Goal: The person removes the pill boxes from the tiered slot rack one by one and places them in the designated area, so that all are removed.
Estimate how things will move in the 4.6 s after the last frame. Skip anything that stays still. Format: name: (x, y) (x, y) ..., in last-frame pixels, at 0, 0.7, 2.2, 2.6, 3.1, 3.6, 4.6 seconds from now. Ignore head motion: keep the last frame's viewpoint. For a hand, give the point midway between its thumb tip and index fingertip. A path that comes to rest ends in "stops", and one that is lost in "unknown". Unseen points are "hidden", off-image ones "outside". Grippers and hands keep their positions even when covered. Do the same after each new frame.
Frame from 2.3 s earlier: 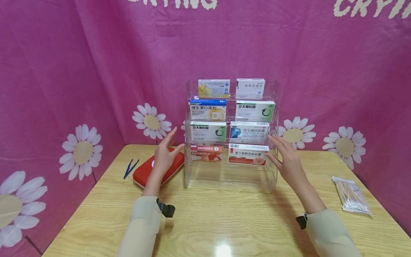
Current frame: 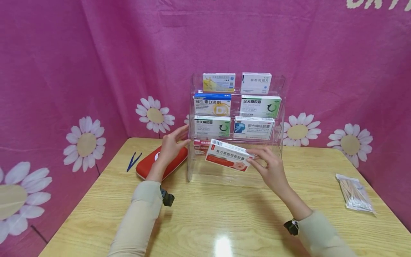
white and red pill box: (229, 156) (201, 181) (186, 195) stops
red pill box: (203, 147) (203, 147) (203, 147) (203, 147) (203, 147) (208, 148) (220, 143)
right hand: (248, 155) (218, 174) (204, 187) (204, 186) (217, 161) (222, 146) (238, 144)

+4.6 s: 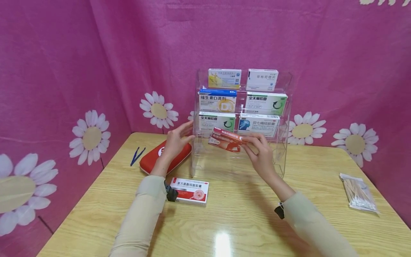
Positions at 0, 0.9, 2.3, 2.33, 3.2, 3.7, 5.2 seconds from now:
red pill box: (225, 140) (230, 185) (230, 195) stops
right hand: (243, 142) (245, 178) (242, 183) (242, 183) (271, 128) (271, 120) (272, 116)

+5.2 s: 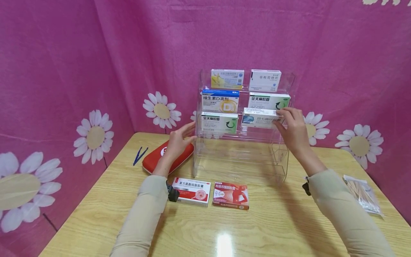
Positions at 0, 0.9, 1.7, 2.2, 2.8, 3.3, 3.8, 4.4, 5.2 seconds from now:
white pill box with blue head graphic: (263, 119) (240, 144) (207, 211) (191, 218) (180, 219) stops
right hand: (275, 117) (257, 143) (223, 199) (207, 206) (199, 209) (206, 193) (226, 147) (235, 119) (235, 121)

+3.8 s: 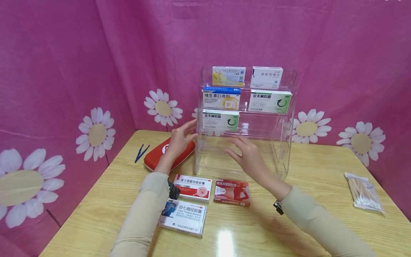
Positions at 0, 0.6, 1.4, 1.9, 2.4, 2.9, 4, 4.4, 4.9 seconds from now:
white and green pill box: (221, 121) (221, 121) (222, 121) (233, 112) (233, 147) (234, 189) (233, 222) stops
right hand: (228, 145) (236, 117) (236, 118) (249, 114) (251, 146) (251, 184) (247, 212) (246, 213) (248, 208)

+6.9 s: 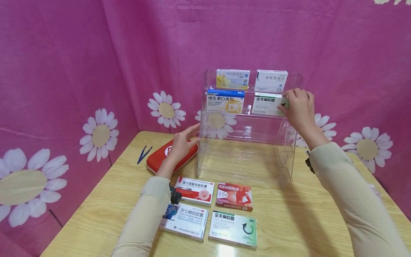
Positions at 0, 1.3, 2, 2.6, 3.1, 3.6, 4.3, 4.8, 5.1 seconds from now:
white and green pill box: (272, 104) (280, 102) (281, 163) (281, 197) (280, 202) stops
right hand: (280, 102) (293, 103) (292, 158) (289, 189) (286, 191) (283, 193) (284, 192) (282, 163) (271, 140)

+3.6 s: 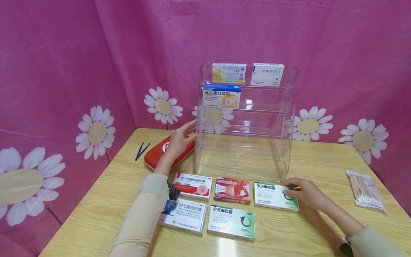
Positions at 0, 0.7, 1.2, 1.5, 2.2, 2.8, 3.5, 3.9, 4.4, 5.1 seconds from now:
blue and yellow vitamin D box: (222, 96) (222, 96) (222, 96) (222, 96) (222, 96) (221, 96) (226, 91) (236, 83) (256, 90) (294, 130)
right hand: (280, 187) (281, 186) (279, 157) (268, 135) (241, 95) (233, 95) (239, 90) (250, 84) (271, 92) (312, 132)

